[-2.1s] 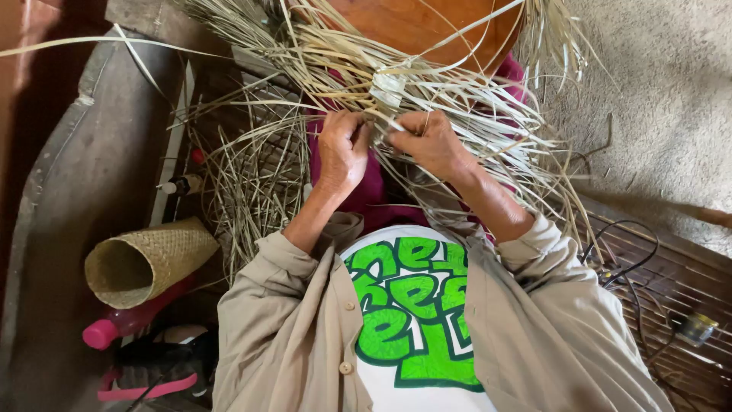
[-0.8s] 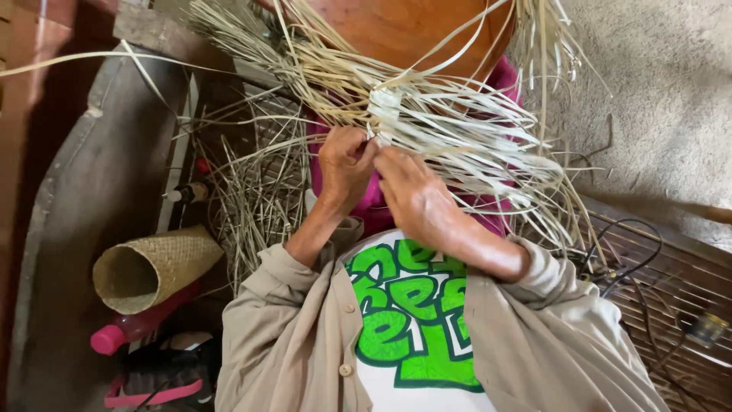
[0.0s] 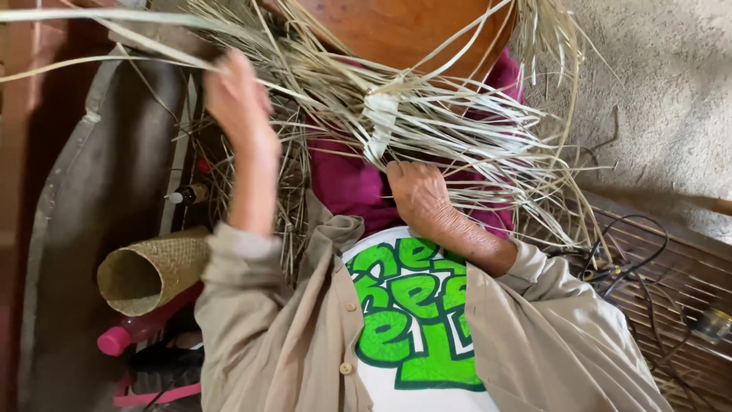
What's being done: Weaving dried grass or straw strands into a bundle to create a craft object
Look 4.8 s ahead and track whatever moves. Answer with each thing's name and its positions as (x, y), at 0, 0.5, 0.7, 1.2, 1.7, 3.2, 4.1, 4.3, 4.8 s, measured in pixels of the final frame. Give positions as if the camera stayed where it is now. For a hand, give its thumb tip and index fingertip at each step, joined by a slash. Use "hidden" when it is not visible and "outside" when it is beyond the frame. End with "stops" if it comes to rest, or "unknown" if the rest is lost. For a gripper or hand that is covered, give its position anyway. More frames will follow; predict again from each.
partly woven straw bundle: (380, 118) (380, 113) (382, 113) (383, 108) (376, 100) (378, 108) (377, 107) (374, 99) (379, 97)
left hand: (235, 54)/(242, 60) (377, 142)/(367, 135) (379, 140)/(373, 134) (376, 129)/(367, 125) (371, 136)/(365, 132) (338, 139)/(343, 146) (358, 143)/(354, 141) (359, 138)/(355, 134) (370, 135)/(365, 133)
right hand: (397, 180)/(398, 179) (392, 173)/(389, 177) (390, 175)/(387, 176) (376, 154)/(369, 132) (372, 137)/(360, 123) (333, 241)/(309, 224) (369, 135)/(363, 132) (356, 127)/(352, 121) (355, 115)/(358, 117)

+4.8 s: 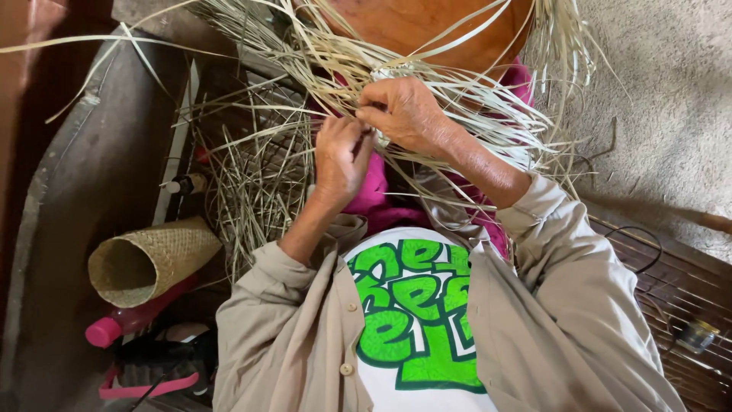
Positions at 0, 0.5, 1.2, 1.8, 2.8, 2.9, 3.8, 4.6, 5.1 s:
left hand: (375, 136)/(370, 133) (368, 135)/(367, 132) (373, 135)/(372, 131) (370, 133)/(361, 131) (369, 127)/(367, 126) (373, 125)/(371, 123) (376, 130)/(372, 129) (380, 128)/(373, 122) (296, 55)/(303, 57)
right hand: (362, 116)/(365, 118) (377, 154)/(379, 148) (386, 147)/(383, 145) (376, 128)/(365, 118) (387, 146)/(399, 143) (396, 143)/(408, 144) (392, 142)/(376, 129) (390, 161)/(400, 128) (398, 164)/(403, 167)

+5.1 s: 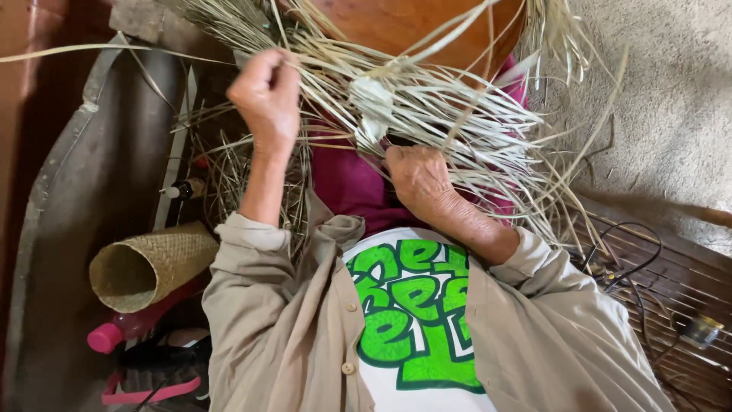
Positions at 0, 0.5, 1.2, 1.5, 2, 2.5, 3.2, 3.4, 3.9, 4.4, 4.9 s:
partly woven straw bundle: (373, 109) (378, 105) (378, 95) (376, 91) (381, 99) (381, 97) (374, 106) (376, 102) (374, 99) (376, 97) (377, 103)
left hand: (291, 57)/(298, 59) (321, 112)/(327, 121) (374, 123)/(366, 124) (365, 122)/(355, 119) (366, 124)/(361, 129) (365, 154)/(360, 161) (358, 139)/(356, 136) (360, 137)/(355, 134) (354, 126)/(346, 123) (359, 128)/(361, 123) (363, 131)/(363, 130)
right hand: (394, 163)/(399, 166) (381, 155)/(384, 135) (382, 127)/(369, 113) (369, 127)/(362, 115) (351, 146)/(357, 147) (384, 132)/(369, 119) (391, 136)/(387, 125) (369, 128)/(365, 130) (347, 121)/(357, 119) (369, 141)/(369, 141) (383, 138)/(394, 142)

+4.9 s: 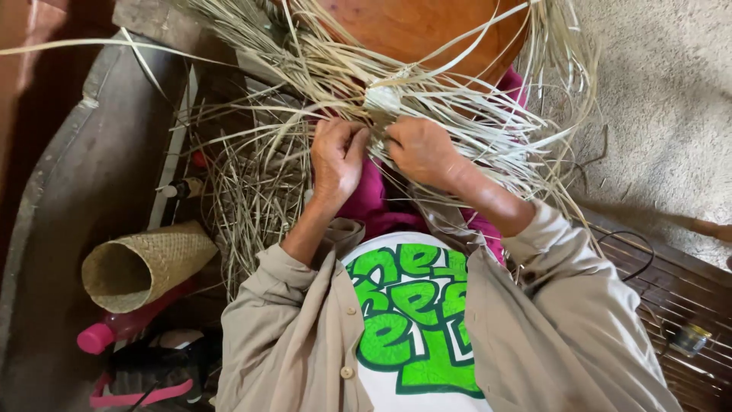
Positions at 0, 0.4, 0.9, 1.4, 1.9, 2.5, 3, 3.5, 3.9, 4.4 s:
left hand: (367, 134)/(367, 133) (367, 129)/(368, 126) (366, 141)/(364, 127) (364, 136)/(358, 138) (371, 129)/(368, 126) (371, 124)/(368, 121) (375, 122)/(369, 123) (376, 122)/(372, 122) (368, 123)/(366, 120) (371, 130)/(366, 125)
right hand: (387, 141)/(398, 146) (385, 147)/(380, 144) (356, 132)/(339, 123) (358, 114)/(375, 116) (368, 154)/(397, 149) (404, 130)/(402, 131) (395, 132)/(386, 125) (397, 125)/(394, 131) (390, 140)/(397, 148) (380, 142)/(372, 146)

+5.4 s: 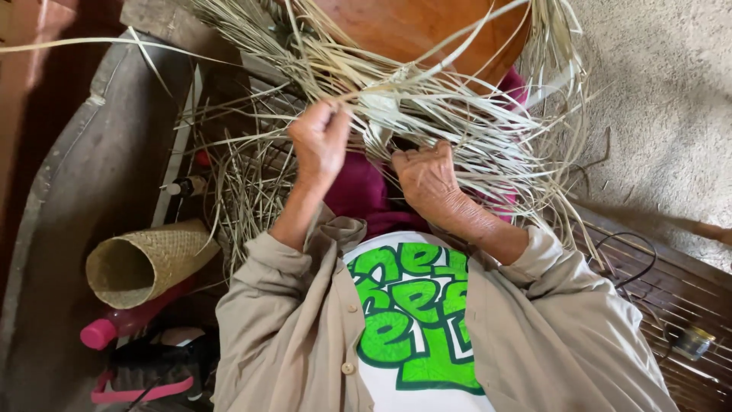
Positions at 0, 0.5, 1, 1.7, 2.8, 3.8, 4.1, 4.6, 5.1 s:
partly woven straw bundle: (379, 112) (379, 109) (377, 105) (371, 94) (384, 99) (378, 99) (377, 101) (380, 98) (380, 94)
left hand: (349, 107)/(350, 113) (224, 55)/(236, 75) (369, 121)/(364, 122) (363, 118)/(353, 114) (397, 162)/(396, 158) (362, 134)/(359, 128) (355, 126)/(357, 116) (362, 127)/(363, 123) (370, 124)/(368, 115)
right hand: (406, 161)/(400, 158) (398, 163)/(403, 166) (384, 158)/(388, 157) (364, 117)/(352, 111) (387, 129)/(391, 128) (362, 119)/(359, 118) (363, 117)/(363, 120) (360, 108)/(367, 117) (373, 138)/(371, 138)

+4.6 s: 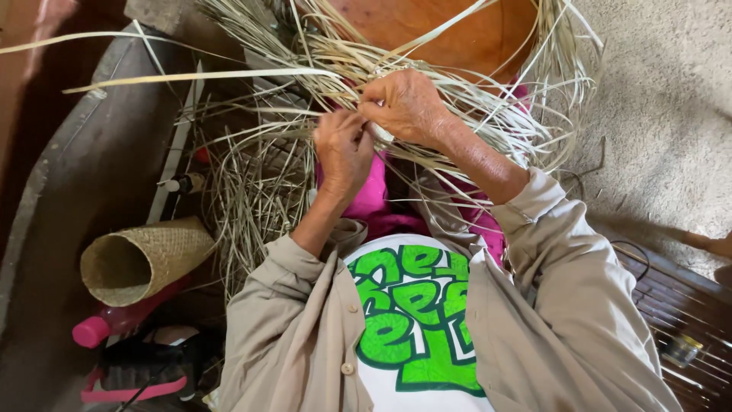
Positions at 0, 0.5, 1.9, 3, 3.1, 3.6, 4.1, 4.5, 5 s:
partly woven straw bundle: (387, 100) (387, 96) (389, 97) (390, 97) (390, 98) (391, 101) (388, 112) (386, 121) (386, 128)
left hand: (368, 128)/(368, 124) (376, 126)/(373, 116) (370, 123)/(369, 123) (373, 121)/(376, 119) (377, 121)/(378, 121) (382, 126)/(376, 127) (381, 124)/(375, 132) (370, 137)/(366, 126) (225, 49)/(224, 50)
right hand: (367, 109)/(373, 118) (378, 139)/(377, 139) (369, 102)/(375, 108) (401, 134)/(405, 130) (398, 131)/(399, 125) (389, 129)/(377, 127) (388, 199)/(380, 188) (401, 179)/(425, 173) (407, 177)/(427, 177)

